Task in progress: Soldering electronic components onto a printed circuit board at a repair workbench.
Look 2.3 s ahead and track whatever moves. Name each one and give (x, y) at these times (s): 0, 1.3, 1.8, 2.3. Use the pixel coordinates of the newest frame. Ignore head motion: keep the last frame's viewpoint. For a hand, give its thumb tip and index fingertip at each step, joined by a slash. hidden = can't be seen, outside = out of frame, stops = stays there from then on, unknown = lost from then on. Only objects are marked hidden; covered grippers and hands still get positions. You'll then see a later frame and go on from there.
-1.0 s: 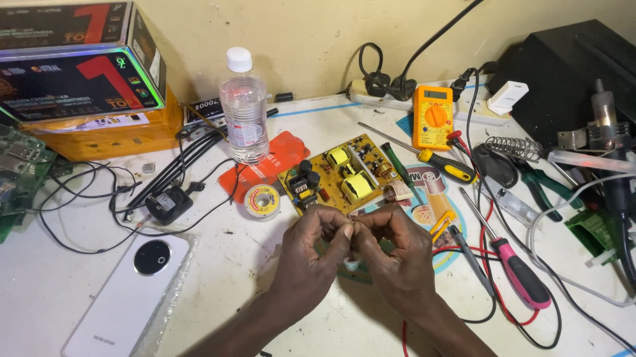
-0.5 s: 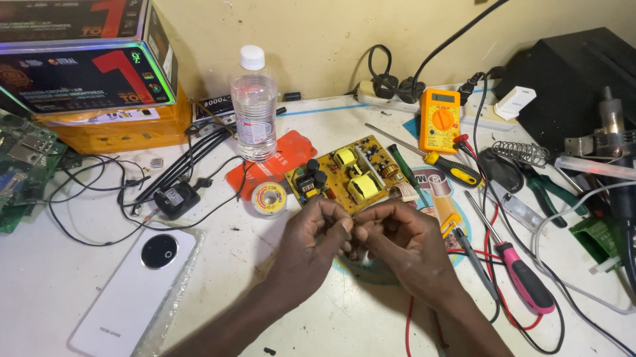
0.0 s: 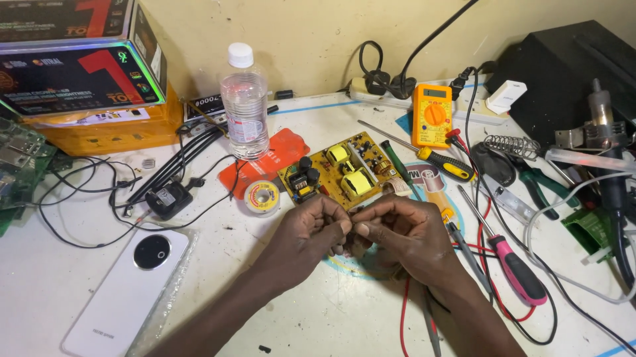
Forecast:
left hand: (347, 226)/(348, 227) (348, 223)/(345, 217) (356, 232)/(359, 212) (359, 231)/(360, 221)
right hand: (358, 233)/(356, 221) (359, 224)/(359, 218) (364, 218)/(364, 222) (367, 220)/(366, 227)

